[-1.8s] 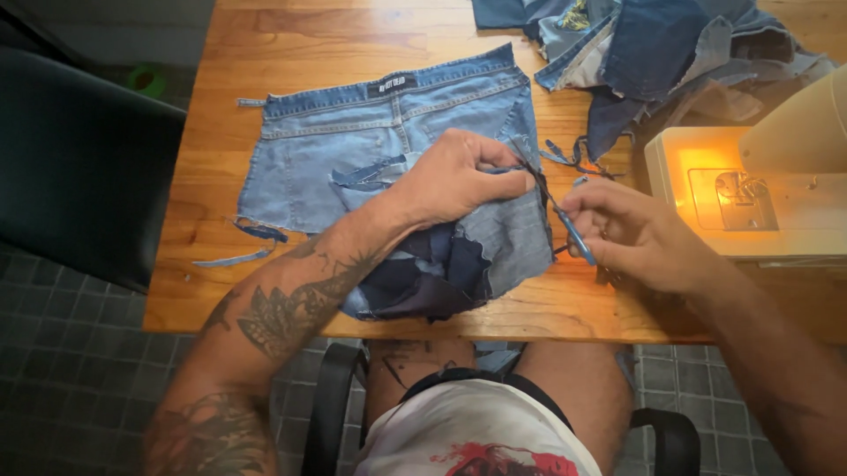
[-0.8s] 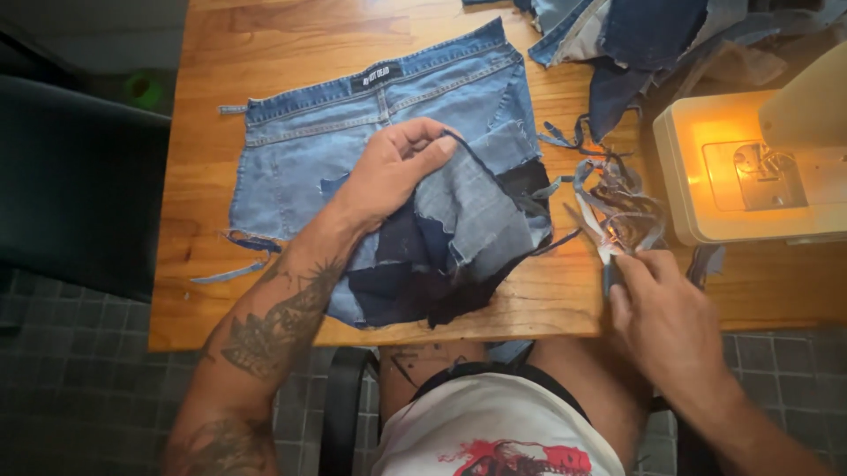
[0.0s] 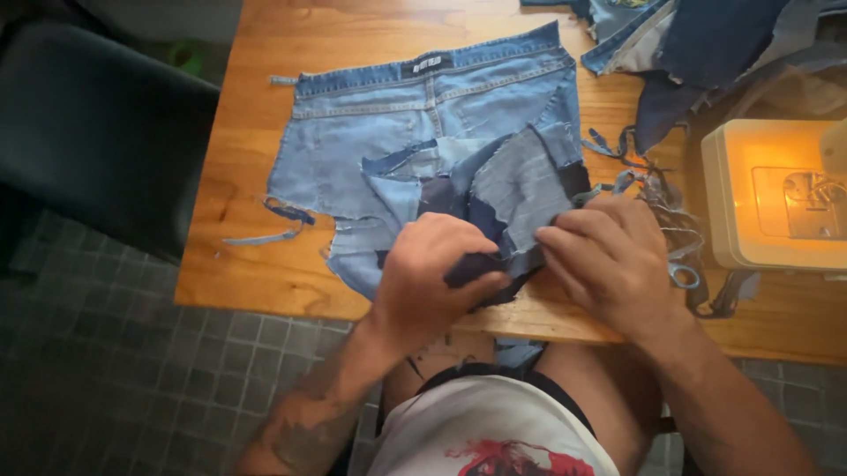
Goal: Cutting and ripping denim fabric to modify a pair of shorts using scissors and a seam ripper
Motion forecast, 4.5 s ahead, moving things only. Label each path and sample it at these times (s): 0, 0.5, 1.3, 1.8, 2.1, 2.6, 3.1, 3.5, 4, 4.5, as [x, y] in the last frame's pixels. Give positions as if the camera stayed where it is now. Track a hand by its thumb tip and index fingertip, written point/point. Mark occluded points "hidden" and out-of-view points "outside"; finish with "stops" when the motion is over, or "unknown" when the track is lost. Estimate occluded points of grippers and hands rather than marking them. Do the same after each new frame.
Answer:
patchwork denim shorts: [430, 165] [432, 167] [426, 172] [432, 176] [428, 178] [422, 178] [418, 176] [416, 177] [409, 181] [409, 187]
blue-handled scissors: [662, 258] [662, 258] [662, 258] [632, 261] [614, 270] [579, 306] stops
purple metal thread snips: hidden hidden hidden hidden [645, 248] [675, 219] [703, 148] [599, 242] [561, 285] [562, 288]
left hand: [512, 274]/[492, 252] [512, 300]/[513, 299] [528, 275]/[501, 292] [522, 278]/[517, 293] [521, 276]/[523, 290] [531, 286]/[514, 286] [525, 274]/[512, 282] [523, 280]/[510, 283] [515, 283]/[494, 295] [519, 285]/[501, 297]
right hand: [541, 239]/[544, 234] [557, 287]/[549, 271] [546, 300]/[553, 300] [631, 276]/[652, 256] [635, 260]/[653, 246] [683, 238]/[680, 214] [707, 157]/[685, 153] [621, 253]/[580, 238] [577, 298]/[555, 278] [577, 300]/[559, 278]

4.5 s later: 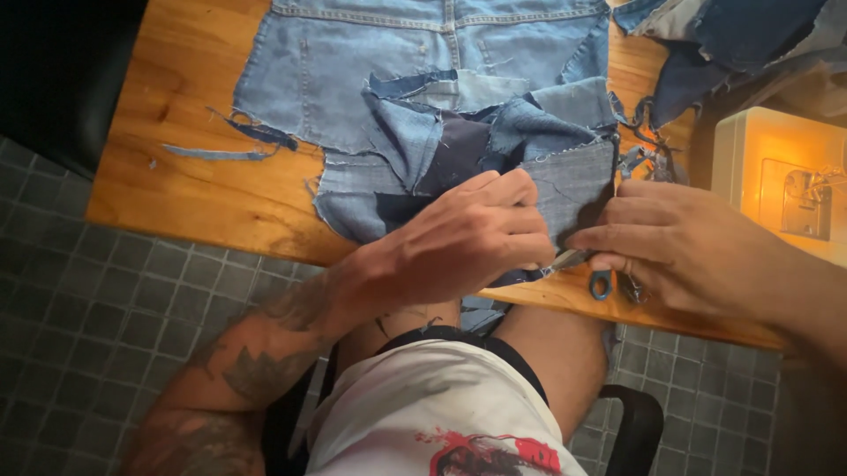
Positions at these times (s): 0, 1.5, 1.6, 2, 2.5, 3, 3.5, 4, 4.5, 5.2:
purple metal thread snips: [577, 257] [580, 250] [580, 248] [578, 253] [579, 251] [612, 242] [630, 286] [618, 275] [578, 272] [577, 273]
left hand: [548, 249]/[525, 260] [543, 253]/[537, 257] [545, 254]/[537, 256] [545, 256]/[541, 255] [547, 253]/[542, 255] [545, 249]/[539, 252] [558, 256]/[560, 251] [549, 266]/[545, 267] [526, 283]/[532, 282] [533, 285]/[531, 282]
right hand: [594, 271]/[573, 247] [601, 260]/[569, 240] [599, 254]/[571, 239] [595, 261]/[562, 243] [601, 249]/[566, 240] [604, 284]/[592, 228] [589, 256]/[582, 253] [573, 295]/[586, 249] [606, 282]/[585, 255] [600, 277]/[589, 265]

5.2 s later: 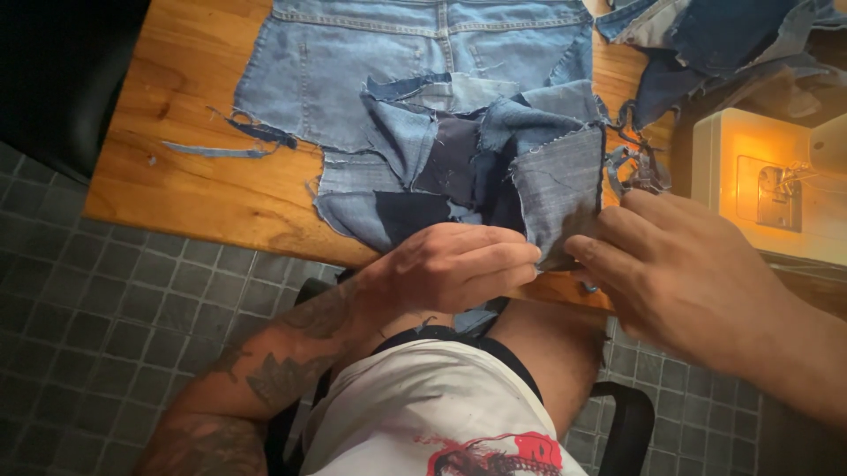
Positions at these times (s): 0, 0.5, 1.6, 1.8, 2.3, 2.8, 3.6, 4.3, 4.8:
patchwork denim shorts: [430, 115] [434, 112] [441, 103] [439, 106] [436, 106] [433, 103] [441, 113] [478, 106] [444, 102]
purple metal thread snips: [566, 263] [575, 253] [586, 259] [580, 256] [569, 260] [603, 288] hidden hidden [629, 254]
left hand: [525, 273]/[523, 271] [518, 270]/[527, 265] [522, 263]/[535, 258] [530, 264]/[535, 261] [534, 265]/[536, 256] [529, 252]/[536, 250] [602, 206]/[631, 192] [612, 293]/[553, 228] [540, 190]/[517, 219]
right hand: [587, 266]/[577, 254] [594, 267]/[582, 243] [595, 276]/[591, 245] [589, 271]/[597, 245] [578, 269]/[599, 259] [591, 285]/[569, 241] [594, 243]/[603, 237] [634, 227]/[644, 245] [580, 231]/[588, 229]

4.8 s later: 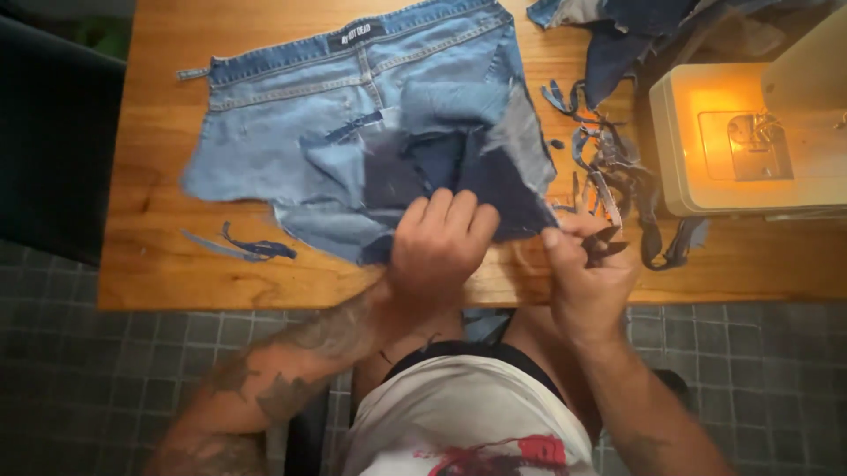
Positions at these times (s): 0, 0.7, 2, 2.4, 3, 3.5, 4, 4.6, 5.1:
patchwork denim shorts: [381, 139] [401, 148] [410, 159] [414, 158] [416, 160] [420, 161] [422, 160] [404, 160] [394, 159]
purple metal thread snips: [603, 245] [575, 269] [612, 211] [643, 211] [667, 224] [653, 259] [611, 256] [571, 315] [538, 207]
left hand: [485, 204]/[473, 234] [558, 221]/[539, 227] [576, 177]/[564, 180] [528, 194]/[529, 166] [519, 170]/[525, 142] [487, 129]/[492, 118] [491, 74]/[472, 88] [483, 209]/[471, 232] [490, 202]/[481, 216]
right hand: [548, 231]/[558, 226] [560, 240]/[567, 237] [568, 222]/[568, 218] [597, 208]/[599, 194] [624, 213]/[629, 207] [612, 224]/[620, 222] [585, 228]/[591, 222] [545, 277]/[545, 261] [537, 225]/[546, 192]

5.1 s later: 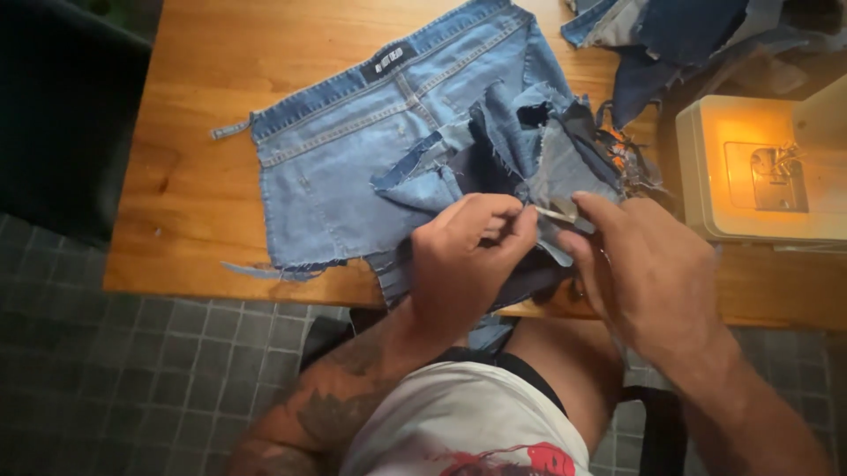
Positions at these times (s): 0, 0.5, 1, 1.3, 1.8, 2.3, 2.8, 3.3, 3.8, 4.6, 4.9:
purple metal thread snips: [569, 216] [560, 208] [563, 204] [595, 191] [607, 154] [604, 165] [604, 201] [600, 200] [598, 201] [616, 157] [616, 155]
left hand: [525, 206]/[517, 219] [529, 211]/[530, 221] [536, 214]/[534, 222] [533, 214]/[531, 226] [530, 201]/[527, 213] [548, 199]/[550, 205] [551, 199]/[552, 213] [548, 202]/[551, 216] [549, 202]/[553, 216] [545, 203]/[543, 210] [548, 196]/[541, 206]
right hand: [567, 233]/[578, 201] [565, 227]/[573, 199] [571, 225]/[578, 196] [567, 217]/[589, 157] [572, 172]/[576, 185] [624, 190]/[608, 164] [622, 217]/[623, 190] [617, 215]/[624, 193] [611, 216]/[619, 190] [588, 191]/[602, 194] [588, 192]/[599, 186]

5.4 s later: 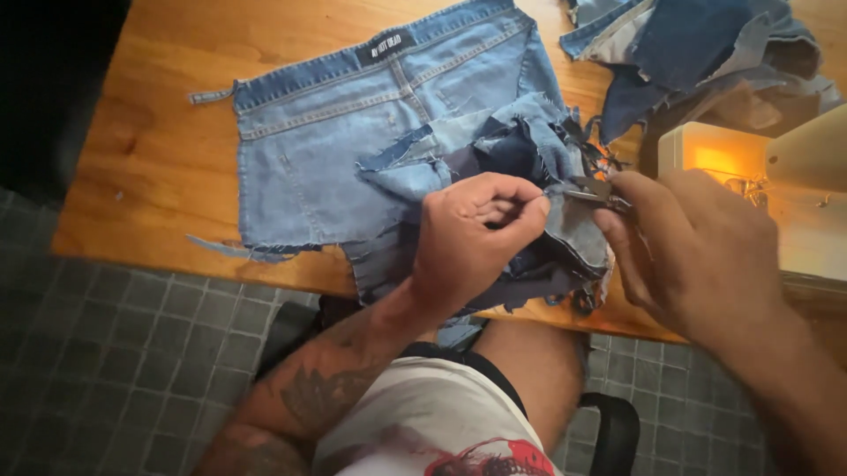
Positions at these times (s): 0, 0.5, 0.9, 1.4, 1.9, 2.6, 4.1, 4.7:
patchwork denim shorts: [421, 148] [420, 148] [421, 149] [418, 152] [419, 151] [422, 149] [442, 144] [433, 139]
purple metal thread snips: [602, 194] [579, 213] [573, 219] [569, 220] [567, 220] [602, 186] [613, 205] [609, 197]
left hand: [540, 200]/[537, 204] [539, 206]/[539, 214] [544, 207]/[544, 210] [541, 208]/[542, 210] [540, 209]/[540, 209] [544, 205]/[539, 210] [574, 198]/[573, 209] [569, 194]/[568, 204]
right hand: [607, 213]/[621, 181] [589, 229]/[608, 216] [575, 233]/[601, 226] [573, 237]/[599, 225] [568, 242]/[595, 212] [560, 197]/[573, 205] [628, 220]/[640, 196] [622, 215]/[630, 190]

